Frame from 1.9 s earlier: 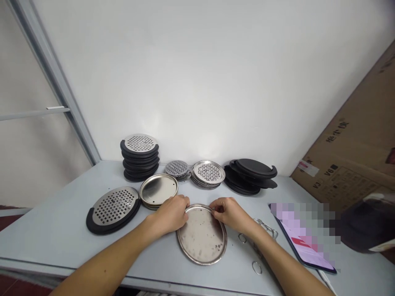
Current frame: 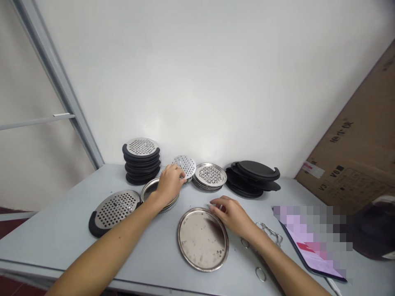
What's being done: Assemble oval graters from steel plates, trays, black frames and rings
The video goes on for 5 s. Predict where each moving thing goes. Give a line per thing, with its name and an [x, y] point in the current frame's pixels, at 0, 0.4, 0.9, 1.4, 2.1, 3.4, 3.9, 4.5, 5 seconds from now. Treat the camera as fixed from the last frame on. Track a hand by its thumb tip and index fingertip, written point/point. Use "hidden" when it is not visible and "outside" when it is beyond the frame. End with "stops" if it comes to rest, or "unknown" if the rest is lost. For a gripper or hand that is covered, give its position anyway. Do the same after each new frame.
small perforated steel plate: [184, 167] [208, 196] [208, 205] [205, 208] [196, 224] [205, 239] [208, 240] [204, 238] [204, 238]
left hand: [186, 180]/[185, 178] [202, 215]/[202, 212] [200, 221]/[201, 221] [201, 236]/[201, 187] [190, 252]/[200, 196] [207, 260]/[213, 225] [216, 269]/[222, 239] [194, 252]/[208, 210] [191, 251]/[206, 213]
right hand: [213, 205]/[210, 204] [225, 185]/[216, 192] [220, 193]/[213, 193] [218, 196]/[211, 195] [214, 200]/[212, 201] [215, 212]/[211, 211] [216, 212]/[211, 211] [214, 215]/[210, 210] [212, 222]/[209, 214]

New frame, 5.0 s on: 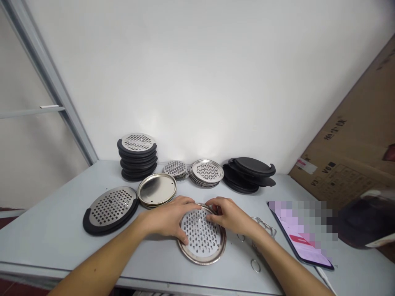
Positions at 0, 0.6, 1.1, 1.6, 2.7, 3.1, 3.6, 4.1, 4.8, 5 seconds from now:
rimmed perforated steel lid: [207, 170] [207, 170] [208, 170] [208, 171] [206, 173] [204, 176] [210, 169] [209, 179] [204, 221] [203, 226]
left hand: [188, 246]/[203, 208] [188, 246]/[202, 209] [187, 247]/[203, 209] [189, 246]/[202, 211] [195, 187]/[191, 181] [197, 185]/[197, 184] [200, 183]/[198, 183] [186, 175]/[188, 174] [192, 209]/[191, 202] [191, 211]/[190, 204]
right hand: [209, 217]/[206, 209] [216, 189]/[213, 185] [218, 184]/[212, 181] [218, 183]/[213, 182] [218, 187]/[213, 186] [217, 192]/[211, 191] [226, 182]/[226, 181] [229, 183]/[232, 186] [218, 207]/[215, 209] [216, 211]/[213, 212]

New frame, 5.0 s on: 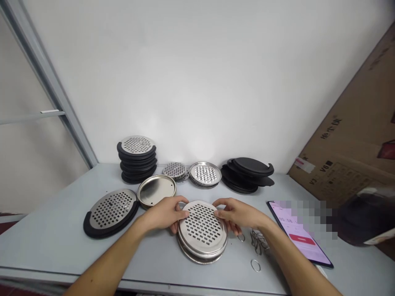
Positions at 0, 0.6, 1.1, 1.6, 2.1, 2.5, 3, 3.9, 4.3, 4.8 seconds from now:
left hand: [191, 212]/[190, 205] [190, 217]/[189, 207] [188, 219]/[188, 208] [187, 219]/[188, 208] [187, 220]/[189, 208] [187, 221]/[189, 210] [197, 220]/[197, 201] [209, 248]/[215, 221] [209, 247]/[213, 220] unknown
right hand: [215, 212]/[213, 213] [212, 216]/[209, 213] [212, 220]/[208, 212] [213, 224]/[207, 207] [213, 228]/[205, 203] [212, 227]/[205, 204] [213, 227]/[205, 203] [213, 218]/[206, 205] [228, 181]/[227, 180] [246, 173]/[248, 166]

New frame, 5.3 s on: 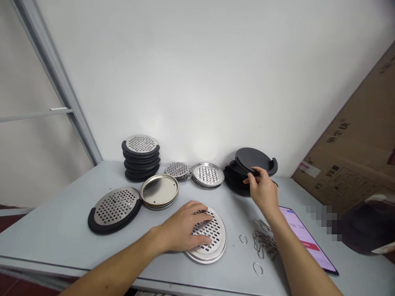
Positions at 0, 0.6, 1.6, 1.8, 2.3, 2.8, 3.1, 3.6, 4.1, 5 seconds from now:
rimmed perforated steel lid: [205, 234] [203, 233] [203, 233] [203, 234] [209, 228] [218, 222] [224, 218] [221, 223] [214, 224] [209, 223]
black plastic frame: [256, 161] [206, 175] [191, 183] [191, 193] [190, 195] [200, 230] [195, 229] [193, 229] [189, 228] [188, 230]
left hand: [212, 245]/[217, 219] [204, 203]/[204, 193] [174, 179]/[175, 173] [174, 178]/[175, 171] [175, 178]/[176, 172] [193, 200]/[198, 194] [190, 202]/[198, 196] [181, 256]/[196, 197] [181, 252]/[195, 194] [183, 252]/[201, 217]
right hand: [249, 174]/[251, 168] [212, 202]/[208, 194] [215, 200]/[216, 201] [208, 213]/[212, 205] [214, 208]/[219, 213] unknown

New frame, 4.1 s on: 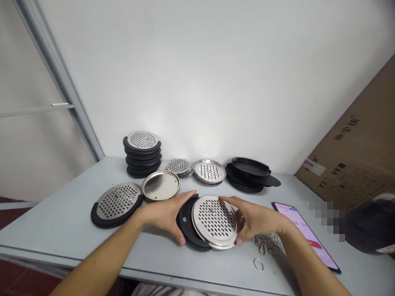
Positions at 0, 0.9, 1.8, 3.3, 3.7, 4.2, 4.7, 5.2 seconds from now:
rimmed perforated steel lid: [215, 220] [210, 220] [208, 221] [205, 225] stops
black plastic frame: [190, 224] [189, 226] [188, 228] [188, 236] [195, 245] stops
left hand: [182, 247]/[196, 190] [184, 247]/[202, 213] [183, 247]/[201, 210] [183, 253]/[202, 197] [191, 256]/[206, 195] [190, 255]/[205, 195] [189, 255]/[205, 199] [192, 244]/[202, 193]
right hand: [241, 246]/[219, 198] [231, 245]/[215, 196] [233, 243]/[212, 202] [229, 243]/[215, 209] [226, 249]/[208, 196] [224, 248]/[205, 204] [223, 249]/[206, 215] [223, 243]/[208, 202]

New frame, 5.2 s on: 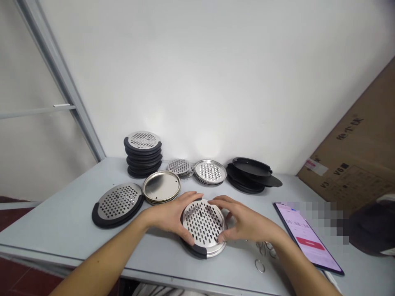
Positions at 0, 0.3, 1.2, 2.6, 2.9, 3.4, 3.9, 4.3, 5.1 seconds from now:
black plastic frame: [193, 246] [187, 238] [186, 236] [200, 237] [204, 239] stops
left hand: [192, 244]/[202, 193] [194, 207]/[198, 189] [194, 199]/[198, 190] [206, 206]/[212, 205] [204, 206]/[207, 203] [210, 209]/[210, 205] [210, 226]/[210, 204] [209, 223]/[211, 208] [208, 220]/[210, 205]
right hand: [223, 243]/[208, 203] [217, 216]/[213, 200] [213, 210]/[209, 200] [220, 217]/[215, 209] [221, 216]/[217, 214] [217, 210]/[217, 216] [215, 212]/[219, 220] [214, 212]/[216, 216] [211, 208]/[209, 211]

